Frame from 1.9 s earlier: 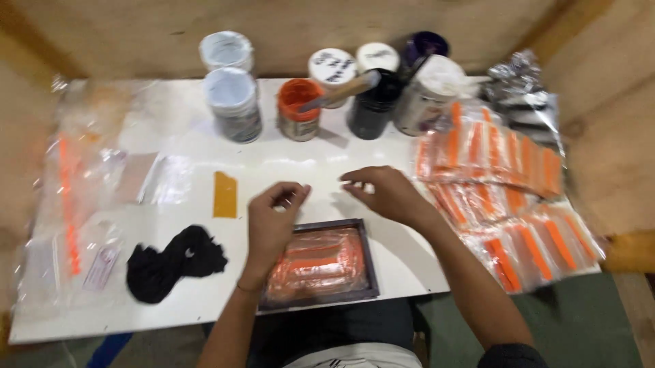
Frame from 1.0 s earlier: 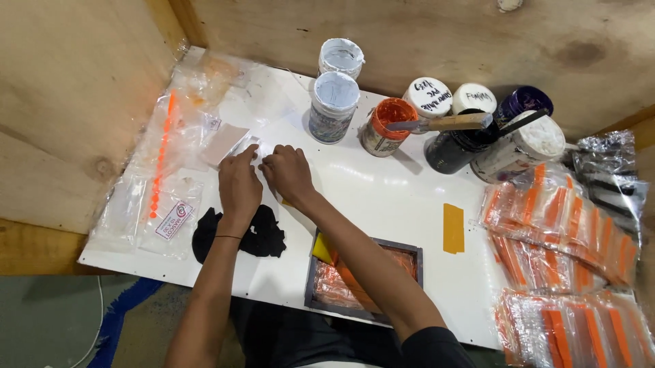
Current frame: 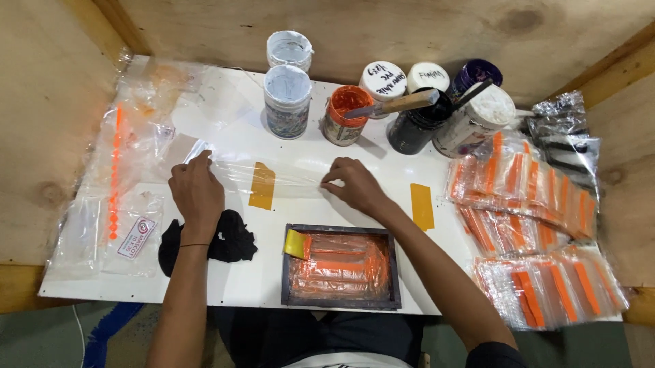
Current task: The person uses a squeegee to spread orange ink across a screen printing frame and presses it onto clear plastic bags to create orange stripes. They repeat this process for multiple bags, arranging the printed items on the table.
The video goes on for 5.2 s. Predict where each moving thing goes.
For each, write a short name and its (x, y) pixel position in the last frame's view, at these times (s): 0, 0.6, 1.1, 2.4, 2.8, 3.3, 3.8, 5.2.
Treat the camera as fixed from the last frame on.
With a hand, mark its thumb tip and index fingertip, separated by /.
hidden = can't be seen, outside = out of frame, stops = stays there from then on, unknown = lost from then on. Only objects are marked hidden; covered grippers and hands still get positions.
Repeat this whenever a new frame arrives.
dark wooden screen printing frame: (340, 267) (340, 267) (340, 267) (340, 267) (339, 272) (313, 224) (298, 194) (299, 194)
small yellow squeegee: (297, 244) (297, 244) (297, 244) (297, 244) (297, 244) (297, 244) (297, 244) (309, 155)
clear plastic bag strip: (271, 180) (342, 191) (351, 195) (348, 196) (351, 193) stops
left hand: (204, 172)/(208, 156) (260, 183)/(263, 172) (263, 187)/(265, 161) (276, 190)/(282, 171) (273, 182)/(281, 170) (240, 170)/(246, 159) (262, 179)/(263, 170) (268, 181)/(266, 169)
right hand: (324, 186)/(322, 182) (396, 200)/(394, 187) (403, 214)/(405, 193) (403, 212)/(404, 189) (333, 241)/(329, 227) (335, 193)/(334, 182) (321, 182)/(333, 180) (312, 158)/(311, 142)

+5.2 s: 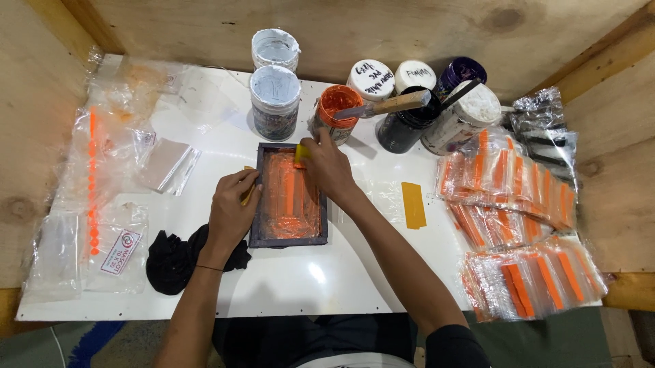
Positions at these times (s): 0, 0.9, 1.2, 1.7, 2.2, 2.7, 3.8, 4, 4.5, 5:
small yellow squeegee: (301, 156) (284, 161) (284, 172) (285, 205) (297, 193) (294, 152) (314, 143) stops
right hand: (304, 160)/(302, 143) (294, 168)/(287, 163) (292, 179)/(285, 176) (292, 212)/(286, 209) (302, 200)/(292, 190) (302, 150)/(293, 142) (350, 202)/(350, 185) stops

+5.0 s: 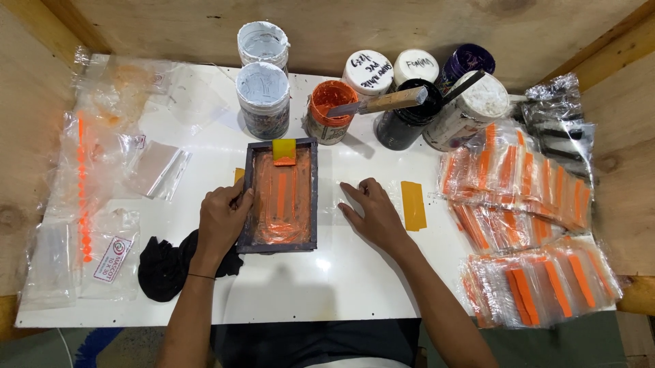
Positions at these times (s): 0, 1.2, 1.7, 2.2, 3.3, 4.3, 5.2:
dark wooden screen printing frame: (278, 194) (294, 204) (338, 190) (327, 193) (319, 202) stops
small yellow squeegee: (283, 151) (283, 151) (283, 151) (283, 151) (283, 151) (283, 151) (317, 174)
clear plastic bag strip: (327, 200) (327, 200) (291, 199) (279, 199) (271, 200) stops
left hand: (249, 193)/(244, 184) (260, 201)/(252, 183) (263, 198)/(264, 191) (260, 199)/(261, 192) (261, 199)/(260, 192) (288, 223)/(283, 203) (305, 258)/(297, 238)
right hand: (344, 206)/(342, 187) (323, 215)/(336, 185) (367, 193)/(371, 171) (356, 197)/(363, 176) (347, 207)/(354, 187) (343, 175)/(340, 166) (322, 174)/(321, 173)

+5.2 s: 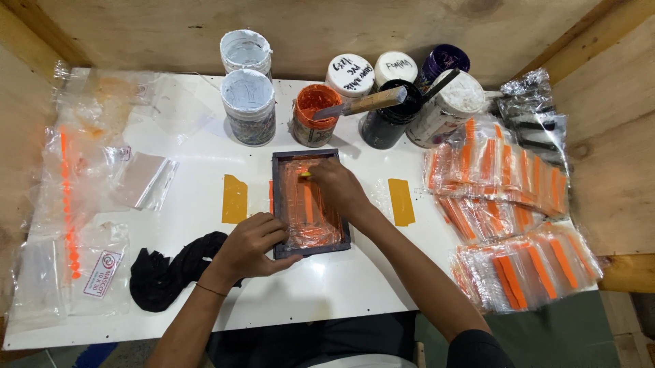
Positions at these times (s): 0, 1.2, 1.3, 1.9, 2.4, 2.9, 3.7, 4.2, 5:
dark wooden screen printing frame: (310, 202) (310, 203) (310, 204) (309, 204) (310, 204) (311, 204) (312, 203) (313, 202) (348, 199)
small yellow squeegee: (306, 175) (314, 200) (312, 176) (349, 164) stops
clear plastic bag strip: (262, 198) (262, 198) (262, 198) (262, 198) (262, 198) (268, 202) (267, 203) (268, 203) (296, 203)
left hand: (299, 259)/(290, 240) (298, 258)/(287, 242) (299, 258)/(287, 243) (291, 238)/(283, 224) (236, 201)/(242, 194) (254, 208)/(255, 198) stops
right hand: (311, 175)/(310, 174) (315, 202)/(313, 194) (315, 180)/(307, 172) (328, 173)/(334, 158) (332, 188)/(338, 171) (333, 188)/(339, 171) (336, 187)/(340, 171) (337, 189)/(340, 172) (373, 188)/(376, 169)

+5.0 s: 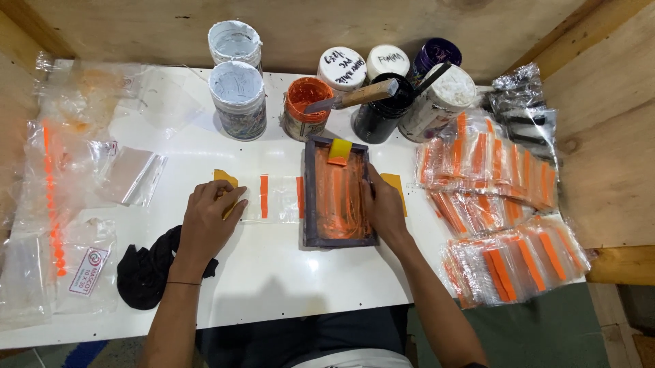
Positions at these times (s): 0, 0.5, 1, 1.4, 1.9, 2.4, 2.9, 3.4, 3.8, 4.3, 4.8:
small yellow squeegee: (339, 152) (339, 152) (339, 152) (339, 152) (339, 152) (339, 152) (339, 152) (333, 161) (334, 172) (333, 201) (337, 227)
left hand: (244, 202)/(243, 190) (245, 201)/(244, 188) (246, 200)/(245, 191) (245, 200)/(245, 191) (244, 200)/(244, 188) (286, 221)/(292, 218) (312, 259)/(323, 256) (312, 260)/(321, 257) (316, 260)/(320, 257) (317, 258)/(319, 257) (320, 257)/(320, 258)
right hand: (364, 182)/(368, 163) (366, 187)/(368, 169) (365, 187)/(367, 171) (366, 186)/(367, 170) (364, 185)/(369, 171) (364, 180)/(366, 170) (352, 173)/(353, 164) (336, 161)/(334, 152) (333, 176)/(333, 173) (338, 204)/(334, 201) (340, 237)/(336, 227)

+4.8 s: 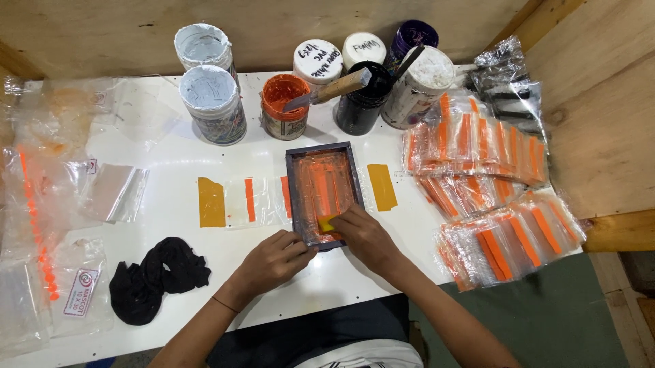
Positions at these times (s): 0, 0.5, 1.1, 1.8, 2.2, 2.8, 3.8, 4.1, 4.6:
dark wooden screen printing frame: (325, 196) (327, 197) (326, 197) (328, 196) (328, 196) (330, 196) (330, 197) (346, 194) (359, 191)
small yellow squeegee: (326, 224) (318, 159) (328, 150) stops
clear plastic bag strip: (274, 199) (274, 199) (274, 199) (275, 199) (276, 199) (276, 199) (278, 199) (293, 199) (303, 198)
left hand: (313, 256)/(313, 257) (312, 256)/(312, 257) (284, 229)/(284, 222) (232, 202)/(234, 189) stops
right hand: (332, 233)/(327, 224) (325, 160)/(320, 158) (344, 164)/(347, 148) (349, 171)/(351, 159) (350, 172)/(353, 158) (352, 172)/(354, 158) (351, 172)/(353, 157) (365, 167)/(366, 150) (380, 166)/(382, 151)

